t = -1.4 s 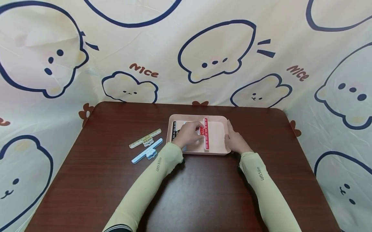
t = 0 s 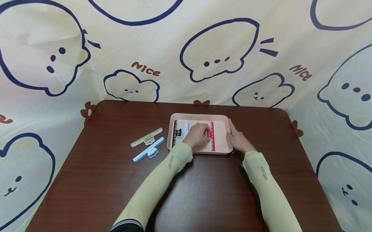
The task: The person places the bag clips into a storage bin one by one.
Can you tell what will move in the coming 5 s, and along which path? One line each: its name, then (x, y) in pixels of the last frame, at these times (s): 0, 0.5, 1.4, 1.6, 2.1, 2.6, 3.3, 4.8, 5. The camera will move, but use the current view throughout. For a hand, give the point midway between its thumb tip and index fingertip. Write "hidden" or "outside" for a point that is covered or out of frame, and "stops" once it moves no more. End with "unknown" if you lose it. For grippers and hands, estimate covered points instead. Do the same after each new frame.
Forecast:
red bag clip: (212, 135) (214, 136) (221, 135) (223, 136) stops
left hand: (207, 135) (208, 135) (216, 135) (217, 136) (218, 135) (219, 135) (214, 130) (150, 139) (147, 138)

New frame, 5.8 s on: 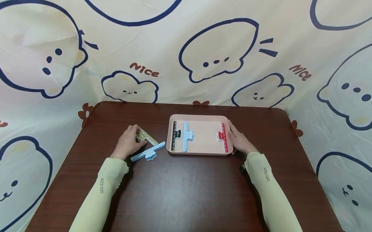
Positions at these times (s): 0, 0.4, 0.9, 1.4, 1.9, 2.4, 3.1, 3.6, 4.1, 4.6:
yellow-green bag clip: (146, 135) (146, 134) (146, 134) (146, 132) (151, 127) (160, 126) (175, 127) (186, 128) (197, 130) (205, 134)
left hand: (139, 137) (139, 135) (139, 134) (140, 133) (145, 129) (153, 127) (168, 128) (180, 129) (192, 130) (199, 133)

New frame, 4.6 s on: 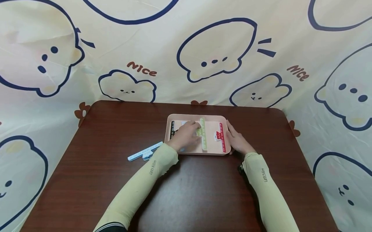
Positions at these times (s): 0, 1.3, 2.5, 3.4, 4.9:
yellow-green bag clip: (203, 133) (208, 137) stops
left hand: (197, 133) (202, 137) (205, 136) (205, 136) (148, 146)

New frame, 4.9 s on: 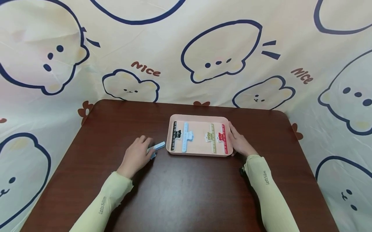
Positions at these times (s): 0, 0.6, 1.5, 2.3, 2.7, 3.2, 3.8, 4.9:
light blue bag clip: (149, 150) (148, 150) (146, 146) (144, 143) (146, 140) (149, 137) (155, 135) (169, 134)
left hand: (150, 145) (150, 151) (139, 145) (137, 144) (139, 140) (142, 137) (148, 135) (162, 134)

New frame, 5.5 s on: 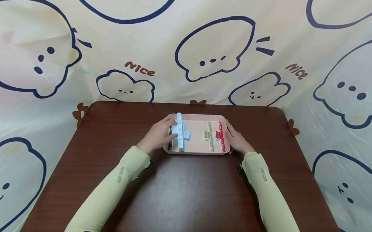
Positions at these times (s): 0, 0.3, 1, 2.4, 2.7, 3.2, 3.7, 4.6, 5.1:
light blue bag clip: (180, 130) (185, 129) (193, 130) (199, 134) stops
left hand: (173, 130) (179, 129) (186, 130) (193, 133) stops

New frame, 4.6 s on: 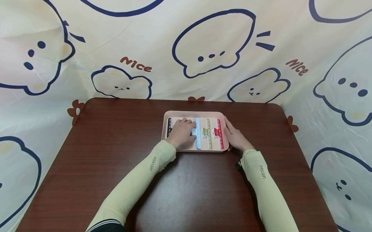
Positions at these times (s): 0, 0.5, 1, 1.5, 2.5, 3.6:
left hand: (192, 131) (192, 131) (192, 132) (192, 132) (191, 132) (170, 120)

